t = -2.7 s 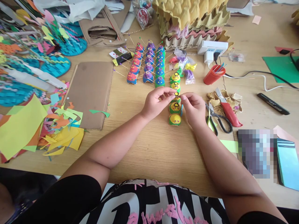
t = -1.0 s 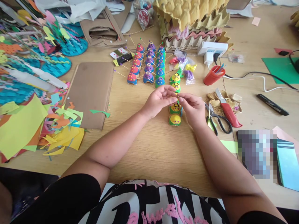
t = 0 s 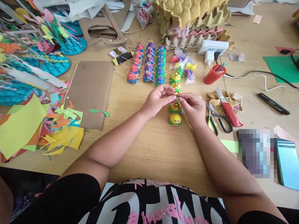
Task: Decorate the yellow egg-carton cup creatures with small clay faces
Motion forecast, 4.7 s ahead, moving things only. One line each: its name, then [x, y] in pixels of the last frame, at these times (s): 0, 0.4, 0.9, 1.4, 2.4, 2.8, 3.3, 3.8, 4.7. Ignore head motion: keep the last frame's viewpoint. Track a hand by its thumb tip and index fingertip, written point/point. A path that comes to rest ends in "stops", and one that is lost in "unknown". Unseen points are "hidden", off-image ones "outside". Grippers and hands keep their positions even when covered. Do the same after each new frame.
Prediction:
right hand: [177, 98]/[176, 96] [177, 98]/[175, 97] [176, 100]/[174, 97] [177, 99]/[177, 95] [177, 99]/[176, 99] [175, 102]/[176, 94] [177, 99]/[178, 98] [179, 97]/[180, 100] [176, 100]/[176, 99]

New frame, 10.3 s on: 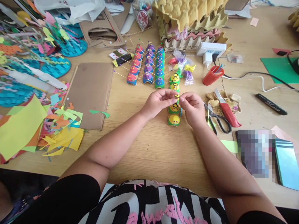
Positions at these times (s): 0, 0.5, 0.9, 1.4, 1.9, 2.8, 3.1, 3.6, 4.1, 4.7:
left hand: [179, 101]/[177, 94] [178, 101]/[176, 96] [178, 100]/[174, 93] [177, 97]/[173, 94] [174, 93]/[172, 94] [176, 94]/[172, 102] [178, 101]/[177, 94] [178, 100]/[178, 98] [176, 96]/[174, 96] [177, 97]/[176, 96]
right hand: [179, 98]/[180, 99] [177, 99]/[179, 99] [181, 96]/[182, 99] [181, 96]/[182, 99] [187, 93]/[180, 102] [173, 102]/[173, 100] [178, 98]/[178, 99] [177, 99]/[176, 101] [176, 100]/[178, 97] [176, 102]/[177, 95]

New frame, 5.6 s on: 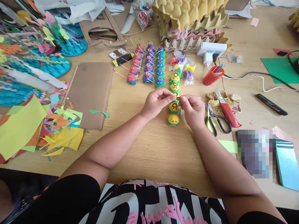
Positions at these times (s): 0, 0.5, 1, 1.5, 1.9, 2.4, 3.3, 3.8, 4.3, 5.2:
thin black clay strip: [178, 97] [179, 97] [177, 95] [178, 97] [178, 97] [178, 99] [178, 111] [176, 115] [177, 114] [175, 119]
left hand: [177, 97]/[173, 97] [178, 101]/[176, 91] [175, 95]/[173, 93] [176, 97]/[174, 93] [178, 101]/[175, 93] [178, 104]/[175, 92] [177, 115]/[173, 107] [175, 120]/[174, 113] [175, 119]/[175, 113] [177, 122]/[174, 115]
right hand: [180, 96]/[177, 102] [179, 98]/[179, 98] [177, 100]/[177, 95] [180, 98]/[180, 98] [180, 97]/[180, 99] [179, 98]/[180, 100] [177, 115]/[179, 112] [178, 116]/[178, 116] [178, 115]/[179, 113] [176, 121]/[179, 121]

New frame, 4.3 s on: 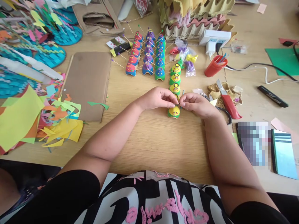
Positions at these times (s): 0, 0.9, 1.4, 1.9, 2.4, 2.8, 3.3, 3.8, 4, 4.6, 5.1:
left hand: [177, 110]/[176, 104] [179, 113]/[175, 106] [178, 113]/[177, 106] [177, 105]/[176, 101] [177, 106]/[176, 100] [180, 107]/[178, 101] [181, 101]/[179, 98] [182, 101]/[178, 101] [183, 102]/[178, 103] [182, 97]/[175, 102] [183, 97]/[176, 107]
right hand: [179, 105]/[180, 104] [177, 111]/[180, 112] [176, 109]/[180, 111] [174, 108]/[181, 110] [173, 105]/[183, 109] [172, 108]/[182, 110] [176, 102]/[177, 102] [173, 107]/[176, 107] [173, 107]/[176, 107] [175, 105]/[178, 105] [172, 106]/[182, 107]

